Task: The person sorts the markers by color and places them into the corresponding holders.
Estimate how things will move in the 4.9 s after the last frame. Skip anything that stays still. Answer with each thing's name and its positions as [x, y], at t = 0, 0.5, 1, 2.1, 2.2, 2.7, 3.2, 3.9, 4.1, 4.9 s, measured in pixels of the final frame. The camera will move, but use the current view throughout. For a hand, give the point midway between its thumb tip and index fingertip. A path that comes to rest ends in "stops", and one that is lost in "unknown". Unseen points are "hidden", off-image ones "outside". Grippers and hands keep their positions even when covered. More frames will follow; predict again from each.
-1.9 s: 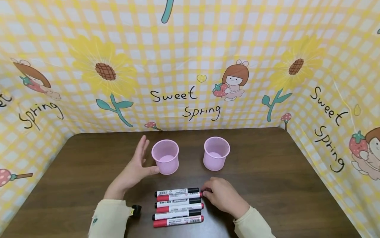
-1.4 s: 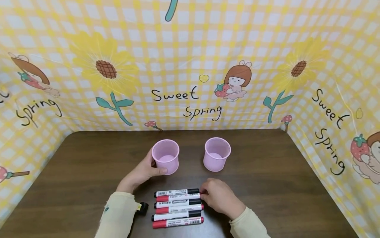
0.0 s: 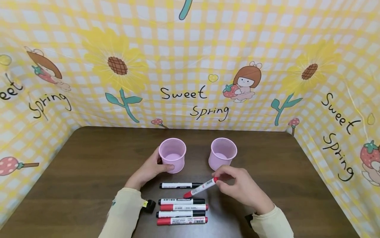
red-capped white marker: [201, 188] [204, 184] [201, 182] [183, 140] [179, 140] [170, 147] stops
right hand: [209, 180] [202, 177] [195, 177] [176, 134] [173, 134] [162, 141] [160, 144] [159, 144] [159, 143] [178, 155]

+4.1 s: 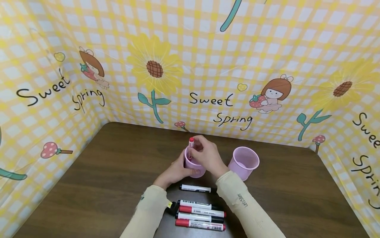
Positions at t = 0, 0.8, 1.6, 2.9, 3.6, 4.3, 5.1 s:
red-capped white marker: [202, 212] [202, 212] [202, 211] [209, 211] [214, 204] [231, 165] [198, 148]
right hand: [183, 144] [203, 157] [217, 214] [223, 214] [224, 202] [229, 156] [193, 137]

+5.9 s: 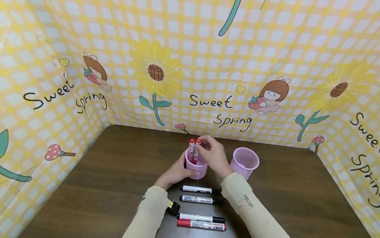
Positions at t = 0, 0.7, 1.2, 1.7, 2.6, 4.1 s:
red-capped white marker: [202, 225] [202, 225] [202, 225] [202, 225] [209, 231] [227, 193]
right hand: [190, 143] [189, 143] [198, 147] [215, 209] [226, 231] [225, 184]

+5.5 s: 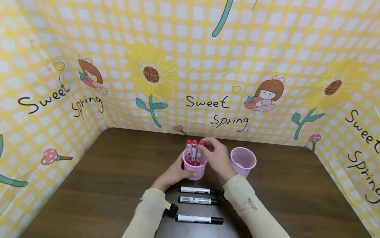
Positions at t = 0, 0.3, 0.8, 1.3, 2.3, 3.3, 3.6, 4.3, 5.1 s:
left hand: [187, 159] [188, 159] [188, 159] [187, 159] [187, 159] [187, 159] [180, 160] [179, 186] [180, 184]
right hand: [193, 144] [192, 144] [193, 144] [193, 144] [237, 150] [236, 159] [234, 159] [232, 160] [231, 160]

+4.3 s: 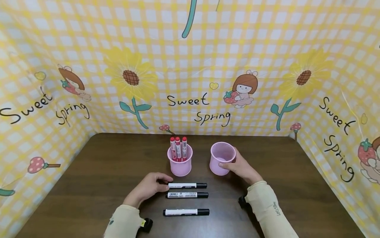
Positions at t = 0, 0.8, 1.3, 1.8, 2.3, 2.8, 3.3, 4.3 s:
black-capped white marker: [186, 186] [185, 183] [186, 179] [197, 170] [218, 139] [226, 149] stops
left hand: [165, 184] [166, 181] [173, 174] [193, 159] [214, 130] [225, 140] [224, 139] [212, 143]

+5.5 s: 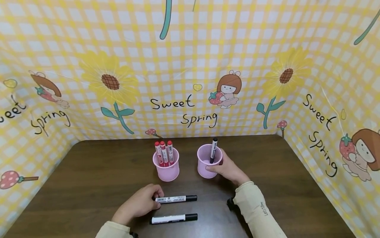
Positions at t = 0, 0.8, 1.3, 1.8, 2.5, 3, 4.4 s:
black-capped white marker: [176, 199] [178, 190] [174, 180] [197, 144] [208, 150] stops
left hand: [155, 200] [164, 185] [171, 169] [190, 134] [202, 140] [205, 142] [206, 139]

